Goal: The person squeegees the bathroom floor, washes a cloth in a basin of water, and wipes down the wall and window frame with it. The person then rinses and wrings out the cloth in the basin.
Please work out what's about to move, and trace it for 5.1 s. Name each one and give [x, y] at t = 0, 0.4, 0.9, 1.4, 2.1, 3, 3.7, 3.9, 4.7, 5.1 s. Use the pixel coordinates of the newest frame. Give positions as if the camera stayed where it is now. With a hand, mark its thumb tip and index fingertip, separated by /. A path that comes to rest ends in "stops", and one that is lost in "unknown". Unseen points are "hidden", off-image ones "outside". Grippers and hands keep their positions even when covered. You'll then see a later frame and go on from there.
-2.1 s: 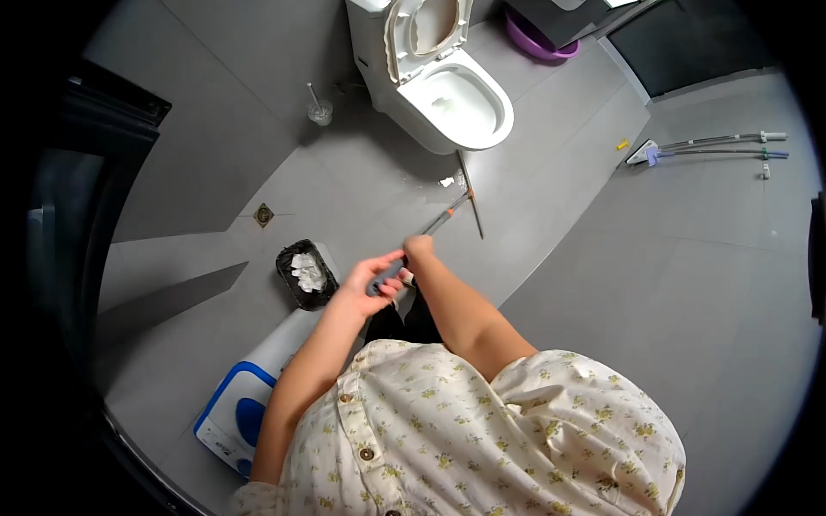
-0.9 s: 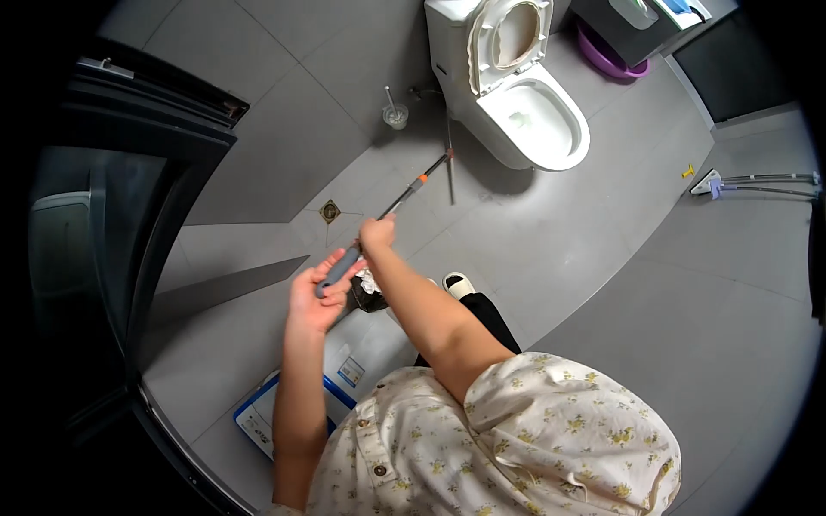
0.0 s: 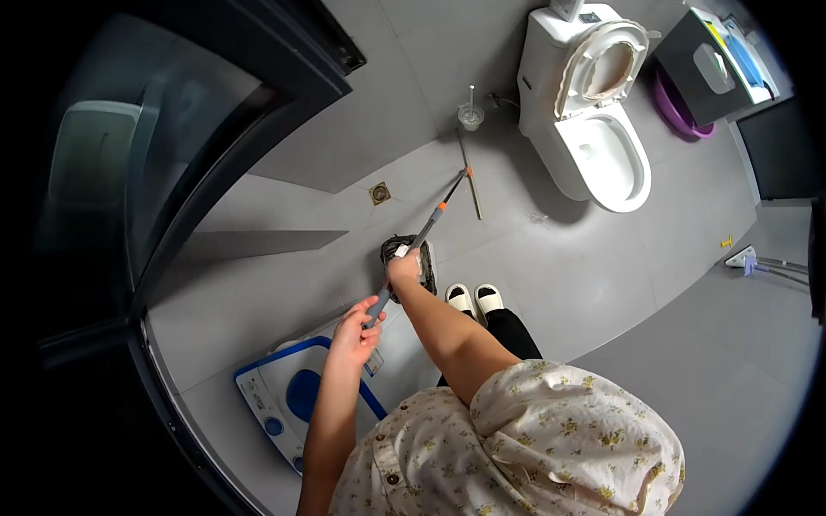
long-handled gray and orange squeegee: [427, 226] [420, 249] [506, 287] [533, 298] [358, 209] [447, 239] [619, 331] [597, 312] [429, 234] [608, 288]
left hand: [369, 318]/[375, 299] [384, 348]/[387, 329] [443, 372]/[461, 354] [466, 316]/[478, 309] [276, 269]/[285, 255] [411, 312]/[417, 299] [584, 351]/[591, 344] [557, 330]/[563, 323] [433, 314]/[435, 298] [631, 358]/[633, 346]
right hand: [398, 257]/[422, 249] [400, 281]/[415, 271] [478, 302]/[482, 300] [502, 290]/[496, 293] [326, 223]/[348, 226] [428, 243]/[428, 247] [588, 322]/[589, 325] [556, 301]/[558, 306] [417, 245]/[414, 250] [585, 281]/[579, 291]

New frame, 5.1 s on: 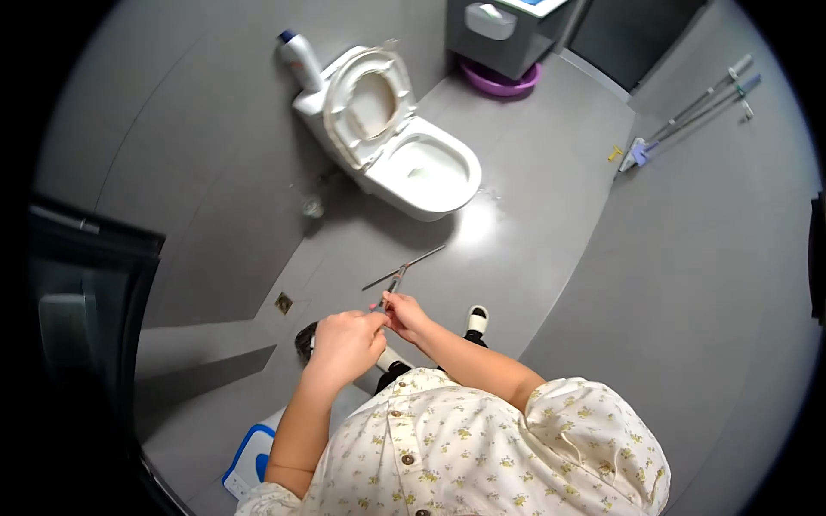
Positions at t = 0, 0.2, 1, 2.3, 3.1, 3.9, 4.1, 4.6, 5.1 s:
long-handled gray and orange squeegee: [394, 285] [506, 242] [559, 78] [465, 17] outside stops
left hand: [377, 334]/[383, 323] [537, 269]/[538, 259] [578, 54]/[576, 49] outside outside outside outside stops
right hand: [384, 291]/[383, 301] [507, 239]/[503, 250] [588, 97]/[579, 100] outside outside outside outside [523, 1]/[522, 3] [519, 1]/outside

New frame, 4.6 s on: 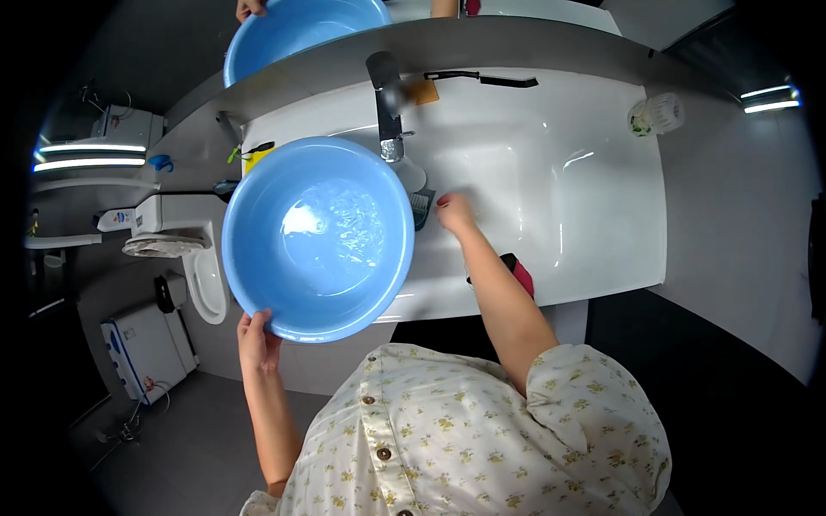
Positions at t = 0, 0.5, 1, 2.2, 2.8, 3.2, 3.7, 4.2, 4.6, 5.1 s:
blue plastic basin: [319, 239] [325, 227] [367, 222] [323, 224] [355, 227] [377, 223] [409, 208] stops
black and red cloth: [519, 275] [519, 275] [519, 275] [519, 275] [519, 275] [519, 275] [519, 275] [519, 275] [497, 274] [391, 197]
small gray-green dustpan with brush: [421, 208] [428, 199] [482, 181] [534, 112] stops
left hand: [266, 310]/[267, 300] [277, 298]/[278, 289] [314, 287]/[316, 277] [259, 291]/[261, 280] [286, 280]/[291, 268] [318, 273]/[320, 265] [351, 257]/[333, 247] [402, 142]/[412, 144] [410, 143]/[410, 157] [364, 201]/[371, 199]
right hand: [433, 206]/[441, 202] [395, 214]/[399, 194] [504, 196]/[504, 187] [560, 139]/[564, 114] [466, 153]/[466, 157] [447, 175]/[443, 180] [409, 143]/[397, 148] [480, 257]/[487, 239] [501, 272]/[502, 253] [420, 171]/[417, 173]

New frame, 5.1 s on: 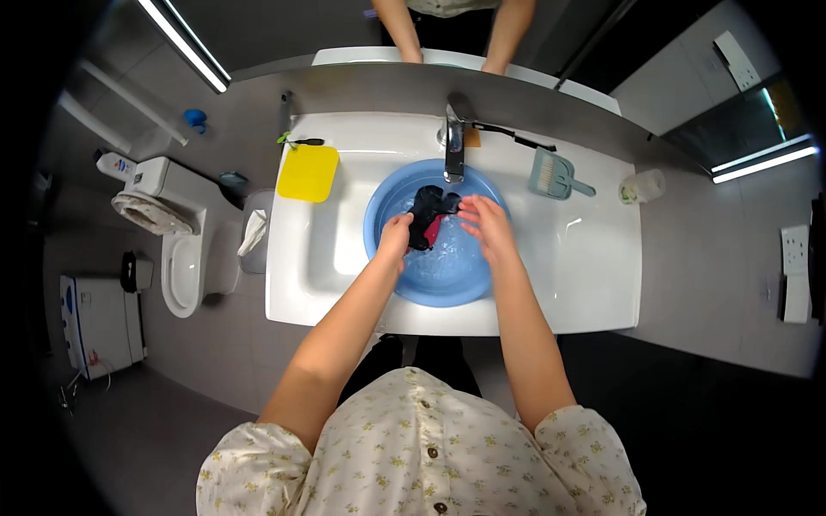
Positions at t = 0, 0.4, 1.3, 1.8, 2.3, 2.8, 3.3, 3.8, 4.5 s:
black and red cloth: [430, 217] [426, 219] [432, 215] [432, 224] [439, 238] [433, 207] [431, 223] [434, 234] [434, 241]
left hand: [410, 213]/[411, 216] [409, 190]/[420, 193] [446, 208]/[448, 209] [444, 254]/[438, 238] [434, 264]/[430, 258] [414, 218]/[409, 213] [426, 254]/[417, 239] [413, 231]/[420, 230] [412, 217]/[425, 222]
right hand: [471, 196]/[464, 199] [435, 169]/[440, 180] [462, 206]/[462, 197] [452, 249]/[448, 236] [464, 250]/[457, 246] [468, 201]/[464, 195] [438, 258]/[442, 219] [441, 239]/[436, 232] [438, 227]/[446, 223]

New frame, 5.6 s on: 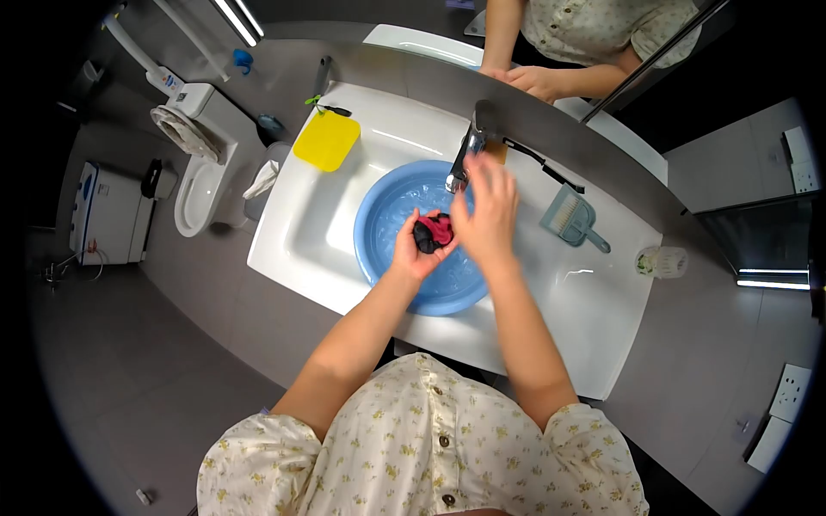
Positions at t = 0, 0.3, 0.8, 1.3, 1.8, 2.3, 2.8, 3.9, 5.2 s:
black and red cloth: [434, 232] [436, 232] [438, 232] [451, 236] [451, 238] [499, 174] [485, 104] [441, 226] [444, 231]
left hand: [414, 209]/[437, 210] [420, 208]/[439, 217] [442, 220]/[444, 217] [440, 203]/[457, 236] [450, 221]/[461, 239] [413, 206]/[429, 216] [410, 215]/[431, 225] [403, 223]/[408, 231] [444, 227]/[456, 220]
right hand: [463, 195]/[468, 162] [477, 163]/[486, 132] [453, 231]/[463, 215] [455, 225]/[439, 237] [459, 229]/[443, 238] [488, 176]/[507, 156] [463, 132]/[464, 108] [438, 249]/[442, 219] [447, 223]/[459, 208]

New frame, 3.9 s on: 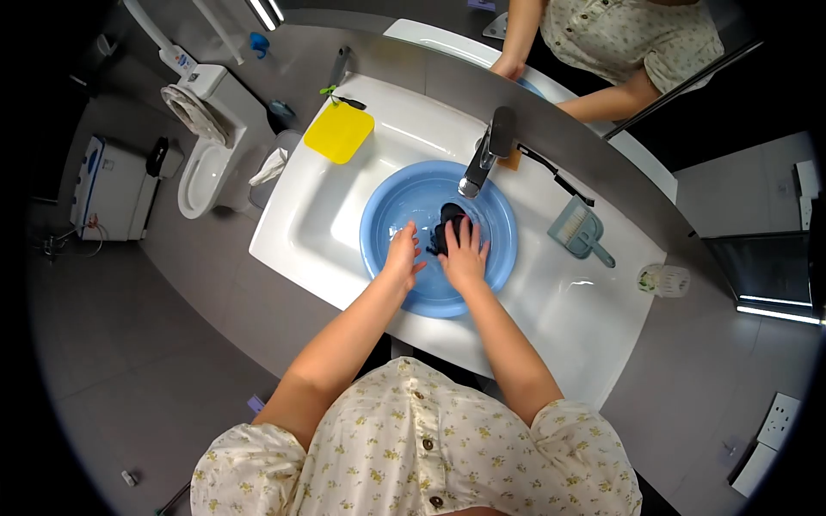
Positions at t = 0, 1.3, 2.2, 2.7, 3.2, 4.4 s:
black and red cloth: [449, 228] [453, 234] [452, 253] [462, 252] [307, 257] [105, 204]
left hand: [411, 223]/[415, 230] [453, 230]/[466, 224] [454, 215]/[466, 244] [457, 220]/[462, 225] [291, 257]/[282, 244] [101, 195]/[103, 186]
right hand: [444, 251]/[451, 221] [457, 227]/[469, 211] [460, 231]/[450, 235] [459, 235]/[460, 224] [310, 250]/[320, 227] [124, 170]/[128, 169]

